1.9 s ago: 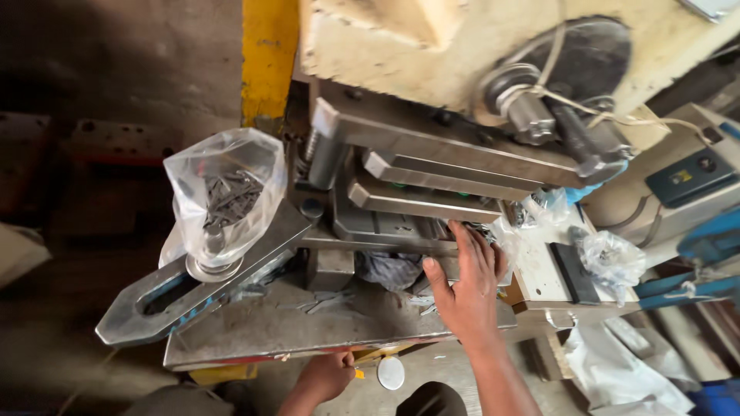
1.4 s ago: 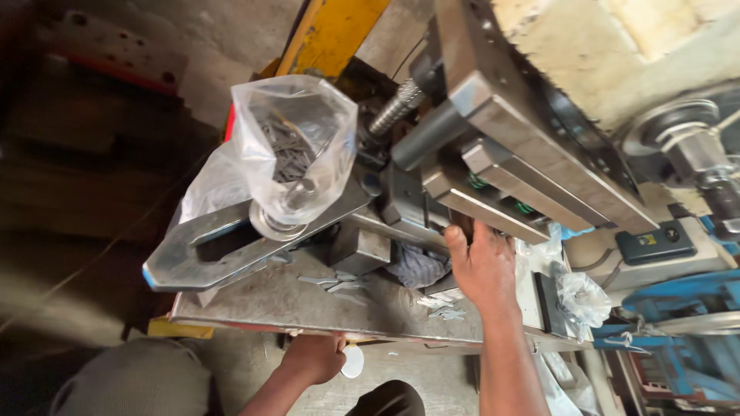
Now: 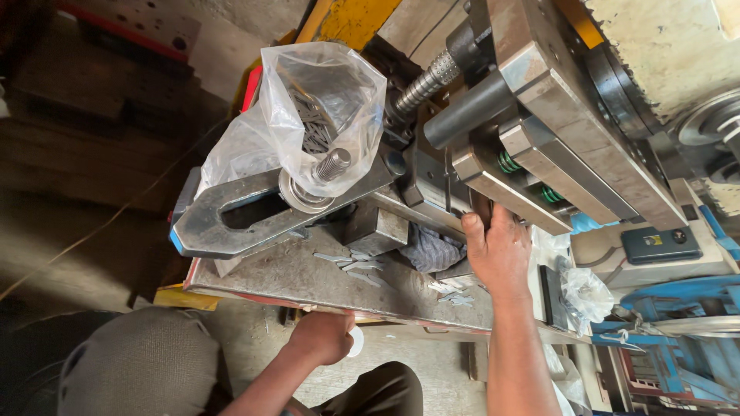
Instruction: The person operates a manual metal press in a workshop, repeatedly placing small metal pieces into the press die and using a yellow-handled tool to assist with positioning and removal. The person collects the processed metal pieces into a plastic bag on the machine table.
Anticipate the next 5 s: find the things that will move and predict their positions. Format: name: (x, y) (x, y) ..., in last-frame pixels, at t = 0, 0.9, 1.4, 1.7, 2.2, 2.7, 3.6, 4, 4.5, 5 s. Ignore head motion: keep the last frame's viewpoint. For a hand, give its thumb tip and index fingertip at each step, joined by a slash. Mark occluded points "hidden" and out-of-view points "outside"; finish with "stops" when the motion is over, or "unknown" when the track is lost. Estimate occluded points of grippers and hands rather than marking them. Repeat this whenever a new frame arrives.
left hand: (345, 337)/(340, 336) (326, 349)/(326, 343) (325, 350)/(324, 342) (327, 351)/(325, 344) (328, 353)/(326, 346) (328, 350)/(324, 346) (339, 346)/(343, 341) (349, 346)/(348, 343) stops
right hand: (467, 215)/(492, 192) (437, 322)/(451, 303) (418, 324)/(437, 302) (445, 302)/(452, 291) (474, 301)/(476, 292) (396, 327)/(419, 301) (473, 224)/(491, 197) (474, 202)/(486, 178) stops

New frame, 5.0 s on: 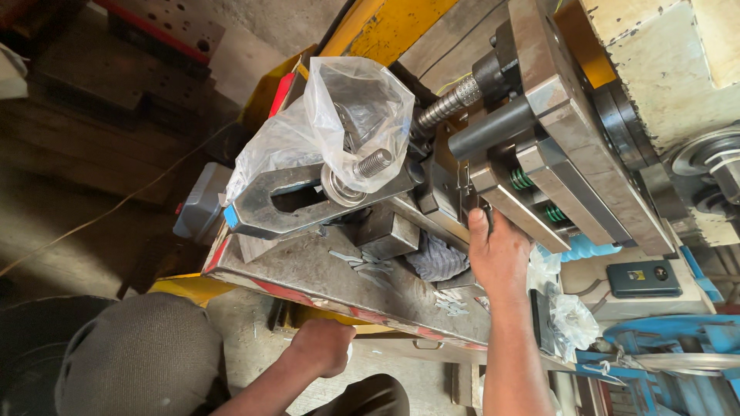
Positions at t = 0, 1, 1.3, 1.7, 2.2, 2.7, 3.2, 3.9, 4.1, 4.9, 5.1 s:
yellow-handled tool: hidden hidden hidden hidden hidden hidden hidden hidden hidden (339, 372) (371, 287)
left hand: (340, 348)/(341, 346) (338, 351)/(342, 347) (338, 351)/(340, 346) (337, 354)/(341, 347) (334, 351)/(339, 346) (333, 346)/(337, 342) (321, 357)/(321, 351) (297, 367)/(300, 361) (296, 366)/(301, 358) (308, 367)/(306, 365) (337, 303)/(343, 300)
right hand: (474, 213)/(487, 200) (477, 221)/(492, 199) (475, 219)/(495, 202) (454, 236)/(494, 208) (454, 230)/(500, 203) (460, 254)/(505, 226) (446, 311)/(438, 304) (439, 315)/(434, 312) (438, 317)/(433, 315) (423, 331)/(428, 328) (420, 331)/(428, 331)

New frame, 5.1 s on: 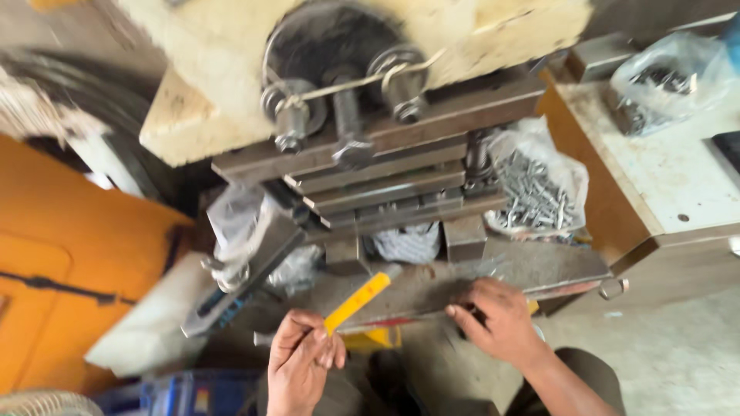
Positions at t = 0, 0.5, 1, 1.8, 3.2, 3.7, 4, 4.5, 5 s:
yellow-handled tool: (356, 302) (370, 206) (378, 203) (367, 271) (350, 207) (356, 203) (389, 229) (369, 280) (376, 278)
left hand: (322, 332)/(324, 327) (354, 227)/(351, 225) (364, 221)/(361, 218) (340, 296)/(337, 295) (331, 221)/(328, 220) (346, 210)/(342, 208) (358, 256)/(355, 256) (338, 300)/(335, 297) (348, 298)/(345, 298)
right hand: (449, 309)/(461, 304) (445, 311)/(463, 308) (447, 310)/(459, 306) (385, 234)/(404, 179) (468, 277)/(472, 255) (465, 280)/(469, 261) (468, 277)/(472, 261) (396, 233)/(417, 185) (402, 224)/(418, 178)

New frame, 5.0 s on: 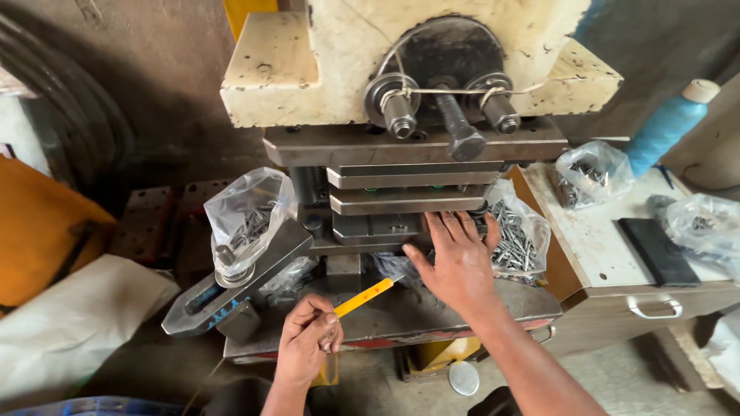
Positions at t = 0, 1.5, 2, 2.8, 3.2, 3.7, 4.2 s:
yellow-handled tool: (363, 298) (374, 309) (374, 307) (371, 311) (371, 310) (376, 306) (374, 305)
left hand: (332, 316)/(329, 315) (362, 328)/(360, 329) (360, 327)/(357, 329) (346, 336)/(343, 334) (346, 335)/(342, 334) (356, 328)/(353, 332) (360, 325)/(358, 325)
right hand: (407, 248)/(429, 210) (423, 218)/(436, 183) (437, 226)/(452, 186) (445, 336)/(455, 305) (429, 345)/(432, 326) (484, 308)/(482, 300) (412, 218)/(425, 188)

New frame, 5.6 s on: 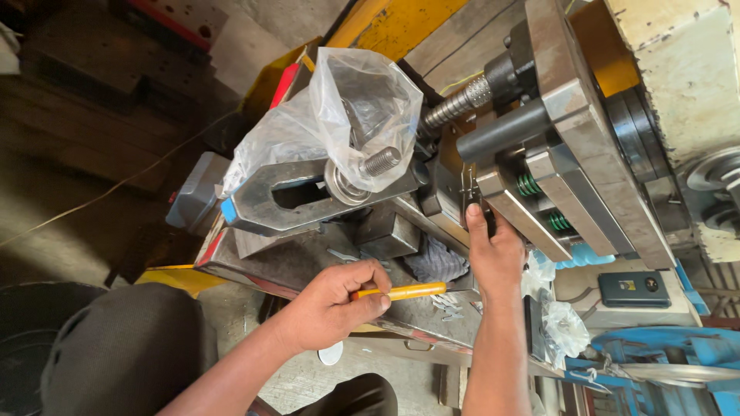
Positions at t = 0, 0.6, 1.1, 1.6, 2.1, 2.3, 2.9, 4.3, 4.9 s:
yellow-handled tool: (408, 292) (409, 292) (410, 292) (411, 294) (411, 293) (411, 293) (398, 281) (411, 209) (414, 199)
left hand: (387, 303)/(380, 305) (388, 303)/(381, 305) (388, 304)/(382, 305) (386, 307)/(380, 309) (388, 305)/(381, 307) (389, 306)/(380, 308) (364, 291)/(358, 292) (380, 225)/(380, 224) (395, 201)/(394, 198)
right hand: (471, 209)/(482, 204) (474, 210)/(484, 201) (477, 223)/(495, 207) (454, 238)/(498, 217) (456, 237)/(501, 213) (455, 242)/(503, 213) (439, 263)/(493, 221) (417, 227)/(447, 184) (419, 229)/(453, 186)

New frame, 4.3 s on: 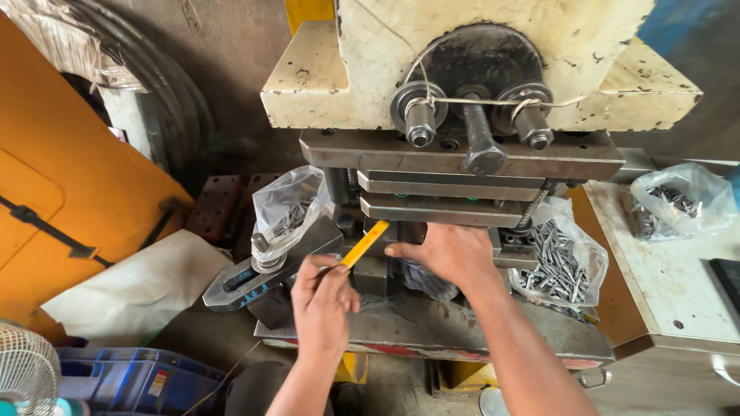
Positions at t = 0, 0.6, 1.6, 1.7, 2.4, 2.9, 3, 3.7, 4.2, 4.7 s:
yellow-handled tool: (364, 245) (375, 234) (420, 375) (425, 382) (439, 393) (433, 391) stops
small thin metal strip: hidden hidden hidden (372, 248) (377, 217) (380, 198) (374, 206) (391, 216) hidden hidden
left hand: (341, 268)/(339, 268) (358, 244)/(354, 243) (394, 380)/(390, 379) (407, 384)/(403, 382) (419, 398)/(417, 392) (422, 395)/(416, 391) (423, 395)/(416, 391) (422, 398)/(418, 393) (421, 400)/(416, 396) (418, 402)/(415, 399)
right hand: (388, 254)/(414, 204) (387, 255)/(412, 204) (398, 247)/(395, 231) (384, 251)/(383, 241) (388, 256)/(390, 224) (386, 249)/(387, 204) (384, 248)/(380, 218) (390, 255)/(399, 217) (410, 249)/(429, 192) (412, 251)/(435, 204)

